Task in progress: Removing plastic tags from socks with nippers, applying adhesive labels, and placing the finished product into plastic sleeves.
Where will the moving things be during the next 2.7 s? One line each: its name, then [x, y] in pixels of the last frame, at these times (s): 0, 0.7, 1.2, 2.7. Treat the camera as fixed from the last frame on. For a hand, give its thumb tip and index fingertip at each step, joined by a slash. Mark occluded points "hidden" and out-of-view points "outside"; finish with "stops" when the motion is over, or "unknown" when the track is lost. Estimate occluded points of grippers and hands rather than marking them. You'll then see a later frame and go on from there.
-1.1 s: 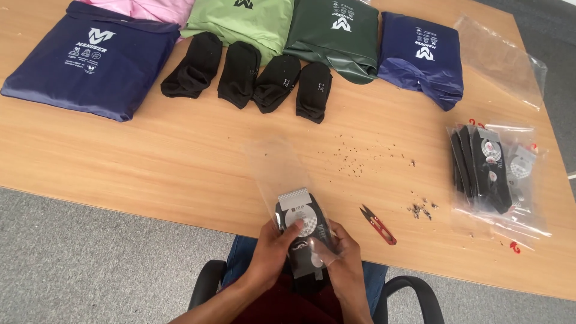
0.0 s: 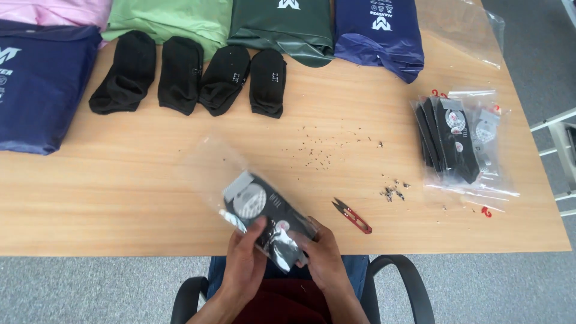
black socks with grey card label: [268, 223] [279, 225] [275, 213] [265, 190]
clear plastic sleeve: [246, 204] [264, 210] [259, 201] [261, 191]
left hand: [265, 220]/[269, 210] [262, 214]/[268, 208] [272, 211]/[273, 200] [273, 197]/[277, 188]
right hand: [287, 232]/[284, 225] [292, 230]/[298, 238] [296, 222]/[295, 209] [292, 203]/[296, 196]

